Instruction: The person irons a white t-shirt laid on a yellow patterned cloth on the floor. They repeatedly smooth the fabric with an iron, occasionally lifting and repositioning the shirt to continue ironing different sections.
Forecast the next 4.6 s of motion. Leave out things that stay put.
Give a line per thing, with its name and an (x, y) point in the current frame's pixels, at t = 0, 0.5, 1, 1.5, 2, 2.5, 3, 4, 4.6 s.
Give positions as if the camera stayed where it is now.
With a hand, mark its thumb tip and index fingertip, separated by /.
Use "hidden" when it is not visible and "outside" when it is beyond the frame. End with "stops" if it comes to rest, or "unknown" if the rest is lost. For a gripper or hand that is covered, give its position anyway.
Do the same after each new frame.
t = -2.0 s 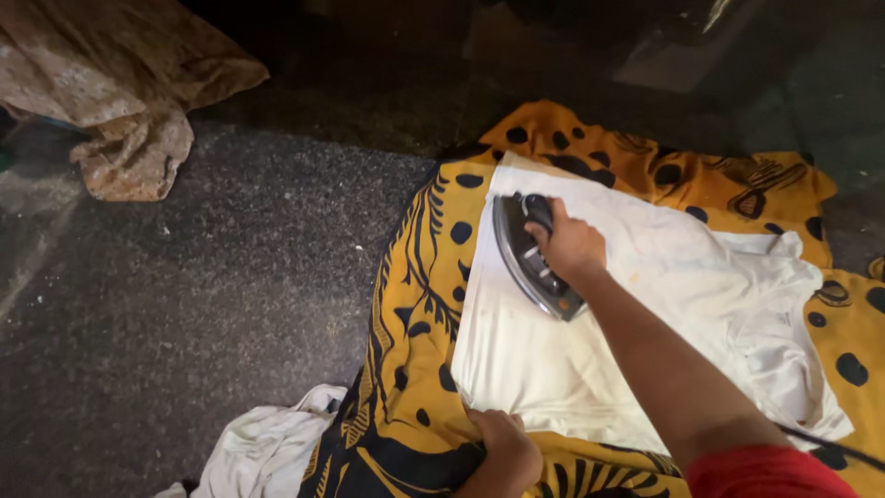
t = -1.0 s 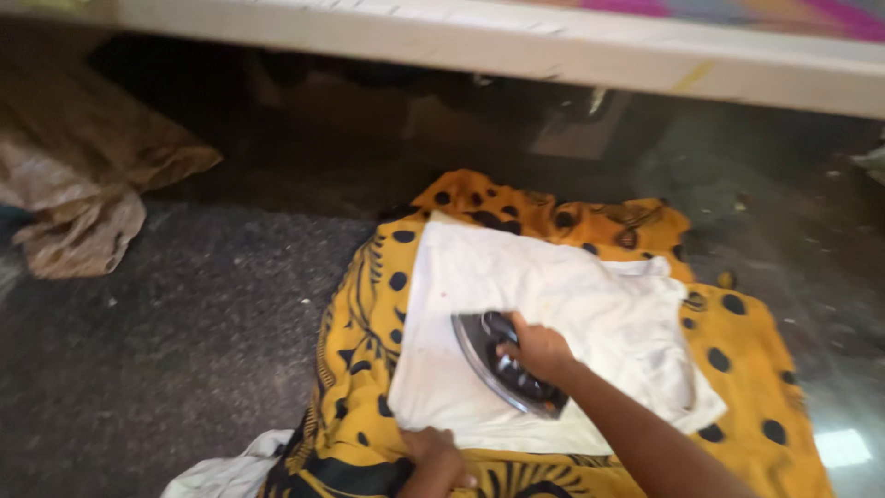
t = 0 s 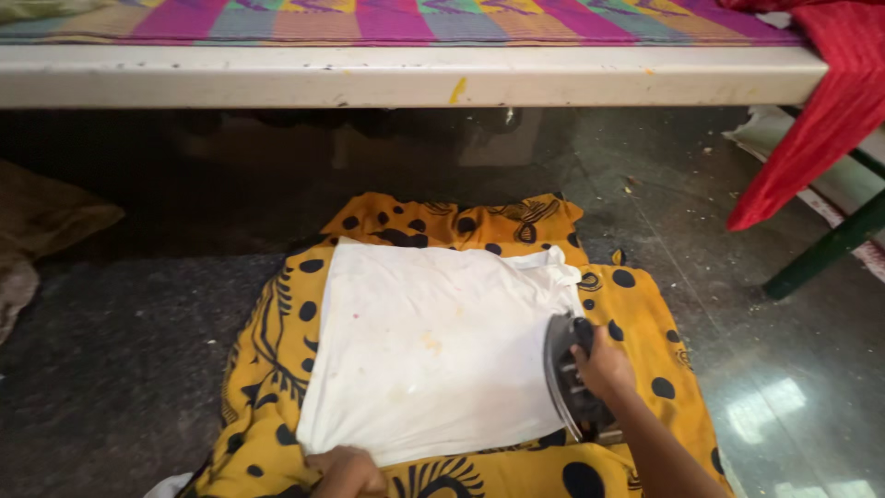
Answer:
black electric iron: (573, 379) (563, 347) (556, 324) (542, 374) (547, 340) (586, 363) (708, 355) (716, 398) (691, 389)
left hand: (374, 486)/(358, 441) (441, 476)/(405, 396) (439, 469)/(406, 392) (403, 467)/(361, 410) (402, 475)/(354, 416) (405, 473)/(356, 416) (320, 422)/(308, 409) (335, 443)/(309, 408) (326, 436)/(309, 430)
right hand: (573, 346)/(595, 329) (568, 332)/(589, 320) (567, 310)/(586, 302) (552, 368)/(561, 335) (566, 324)/(588, 313) (600, 340)/(617, 311) (714, 356)/(751, 356) (700, 420)/(732, 418) (681, 419)/(701, 426)

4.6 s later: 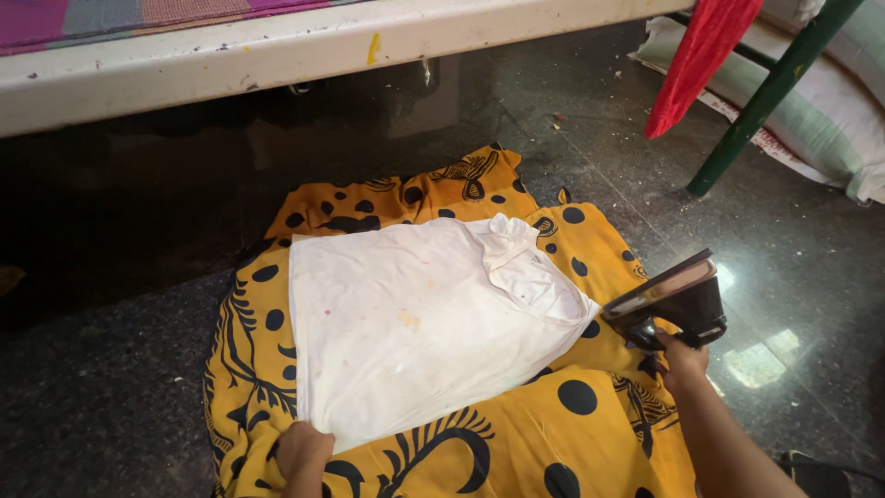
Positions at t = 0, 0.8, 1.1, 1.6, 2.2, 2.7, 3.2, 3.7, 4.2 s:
black electric iron: (672, 302) (702, 305) stops
white t-shirt: (426, 321) (428, 315) (395, 336) (342, 302) (382, 347) (349, 309) (351, 230) (381, 339) (391, 341)
left hand: (331, 436)/(312, 436) (293, 405)/(289, 417) (197, 418)/(198, 412) outside outside (0, 338)/outside (21, 321)/(11, 295) (171, 487)/(171, 477) (340, 400)/(318, 356)
right hand: (658, 329)/(675, 331) (564, 337)/(569, 348) (534, 339)/(546, 342) (569, 205)/(558, 197) (594, 189)/(589, 190) (574, 163)/(568, 163) (605, 173)/(600, 163) (569, 350)/(572, 356) (503, 278)/(494, 267)

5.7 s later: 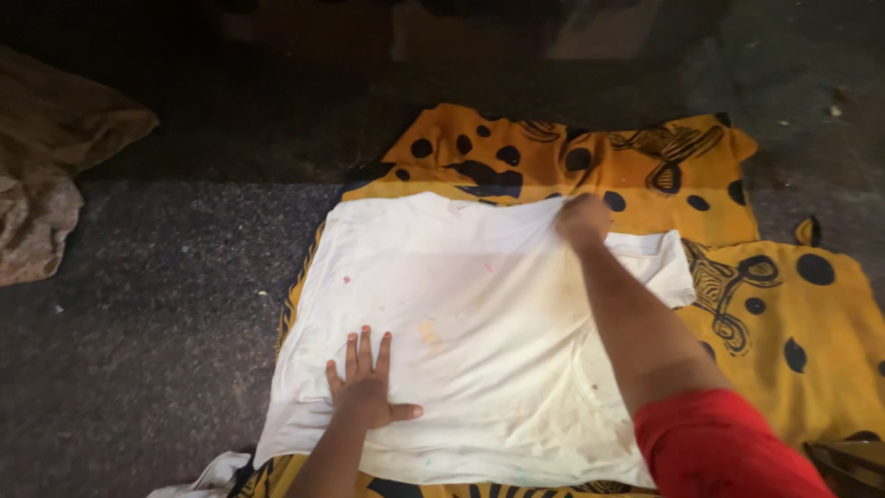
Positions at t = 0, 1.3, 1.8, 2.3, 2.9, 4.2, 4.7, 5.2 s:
white t-shirt: (470, 339) (470, 343) (477, 342) (468, 318) (471, 333) (481, 338) (488, 349) (485, 341)
left hand: (420, 419)/(383, 333) (421, 423)/(383, 336) (422, 425)/(385, 339) (398, 436)/(391, 396) (413, 494)/(400, 447) (672, 408)/(704, 405) (689, 403)/(701, 377) (623, 436)/(635, 416)
right hand: (563, 203)/(567, 212) (665, 239)/(666, 231) (669, 305)/(663, 301) (665, 423)/(681, 410) (696, 432)/(696, 429) (706, 477)/(708, 474) (726, 484)/(723, 480) (703, 468)/(701, 462)

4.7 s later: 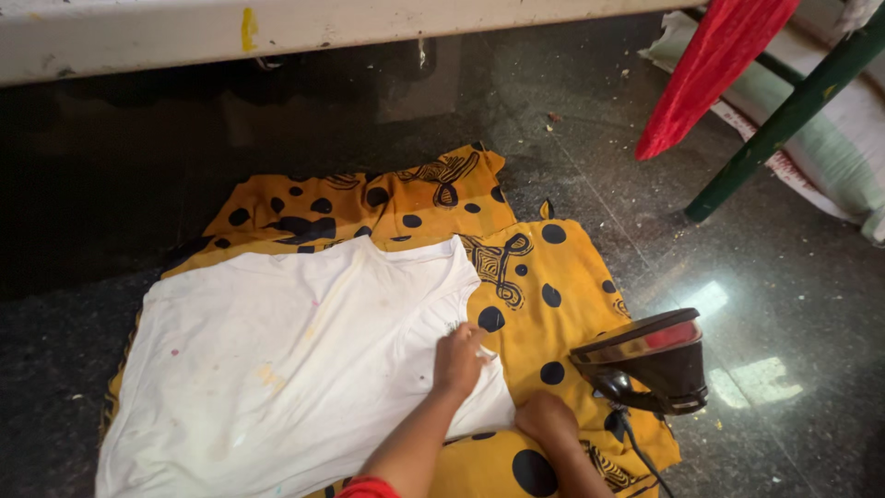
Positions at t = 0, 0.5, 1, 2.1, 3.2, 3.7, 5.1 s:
white t-shirt: (310, 368) (312, 364) (312, 369) (312, 365) (314, 361) (314, 361) (330, 368)
left hand: (481, 356)/(482, 333) (444, 402)/(449, 382) (424, 381)/(421, 372) (298, 439)/(285, 422) (281, 477)/(258, 399) (288, 419)/(267, 378) (228, 261)/(211, 259)
right hand: (526, 409)/(530, 409) (519, 407)/(520, 403) (523, 415)/(522, 410) (489, 356)/(490, 356) (442, 380)/(438, 378) (437, 376)/(438, 364) (423, 305)/(439, 271)

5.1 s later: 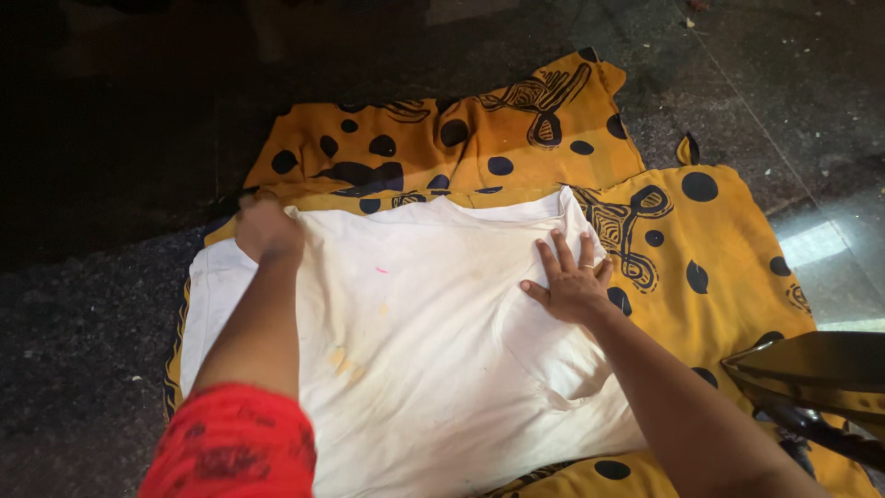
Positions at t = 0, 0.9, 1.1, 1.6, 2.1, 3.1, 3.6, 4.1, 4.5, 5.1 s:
black electric iron: (816, 390) (816, 390) (816, 390) (819, 367) (480, 451) (517, 445) (467, 450) (549, 376) (543, 392) (511, 415)
white t-shirt: (408, 346) (379, 366) stops
left hand: (292, 220)/(274, 218) (480, 479)/(475, 431) outside/(495, 465) outside/(441, 490) outside/(330, 490) outside/(320, 474) outside/(315, 482) outside/(316, 482) outside/(321, 481) outside/(366, 471)
right hand: (522, 285)/(541, 241) (723, 451)/(725, 442) (797, 437)/(828, 432) (815, 413)/(851, 385) (490, 466)/(497, 403) (538, 460)/(537, 421) (471, 459)/(479, 416) (541, 366)/(575, 345) (536, 387)/(569, 355) (511, 422)/(530, 379)

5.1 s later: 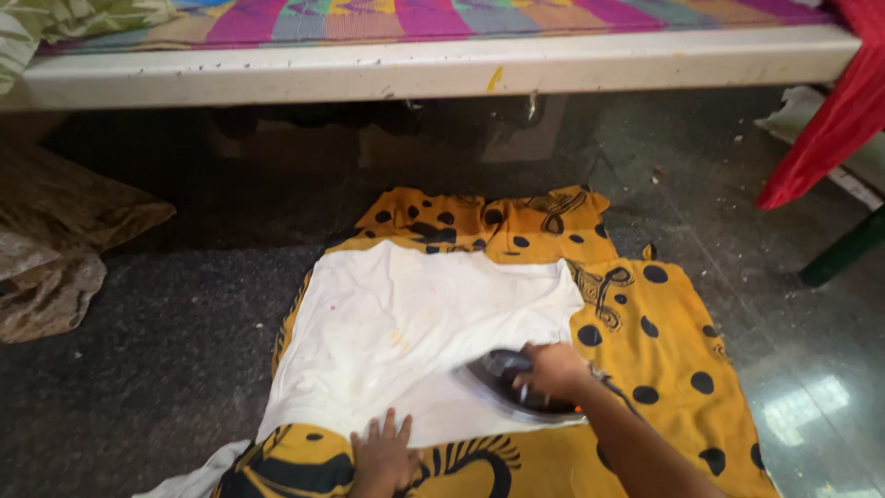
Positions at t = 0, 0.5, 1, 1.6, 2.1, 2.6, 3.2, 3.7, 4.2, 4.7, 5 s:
black electric iron: (517, 383) (530, 353) (556, 344) (502, 345) (549, 316) (522, 332) (522, 325) (548, 297) (573, 335) (575, 324) (569, 317)
left hand: (422, 457)/(407, 417) (407, 451)/(390, 420) (419, 465)/(404, 435) (411, 440)/(403, 435) (398, 437)/(399, 441) (401, 434)/(401, 437) (397, 446)/(400, 443) (407, 465)/(398, 435) (407, 462)/(396, 432) (405, 456)/(400, 426) (401, 462)/(393, 433)
right hand: (517, 381)/(533, 358) (521, 328)/(549, 326) (553, 320)/(562, 333) (513, 308)/(509, 330) (567, 273)/(561, 288) (525, 290)/(525, 312) (530, 288)/(542, 305) (553, 259)/(570, 273) (574, 302)/(590, 316) (581, 290)/(604, 298) (573, 286)/(597, 293)

